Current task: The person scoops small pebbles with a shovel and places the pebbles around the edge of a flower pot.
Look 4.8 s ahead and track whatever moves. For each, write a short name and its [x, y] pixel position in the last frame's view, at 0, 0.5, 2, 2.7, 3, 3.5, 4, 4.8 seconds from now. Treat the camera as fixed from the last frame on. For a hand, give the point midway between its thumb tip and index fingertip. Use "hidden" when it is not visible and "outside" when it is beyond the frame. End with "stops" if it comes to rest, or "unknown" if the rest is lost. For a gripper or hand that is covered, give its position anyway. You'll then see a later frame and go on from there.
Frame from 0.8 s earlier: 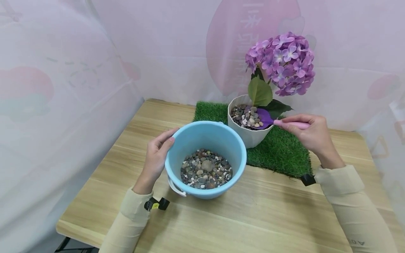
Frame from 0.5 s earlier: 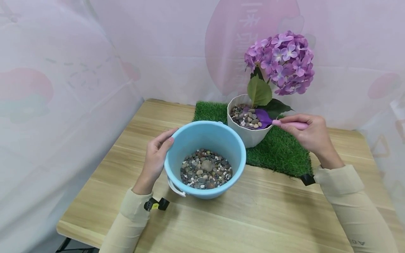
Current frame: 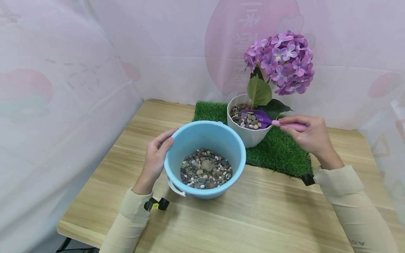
purple shovel with pink handle: [272, 122] [271, 123] [275, 122] [278, 121] [290, 119] [314, 127] [339, 138] [338, 161]
right hand: [275, 127] [274, 129] [276, 129] [279, 128] [294, 126] [320, 132] [342, 142] [334, 162]

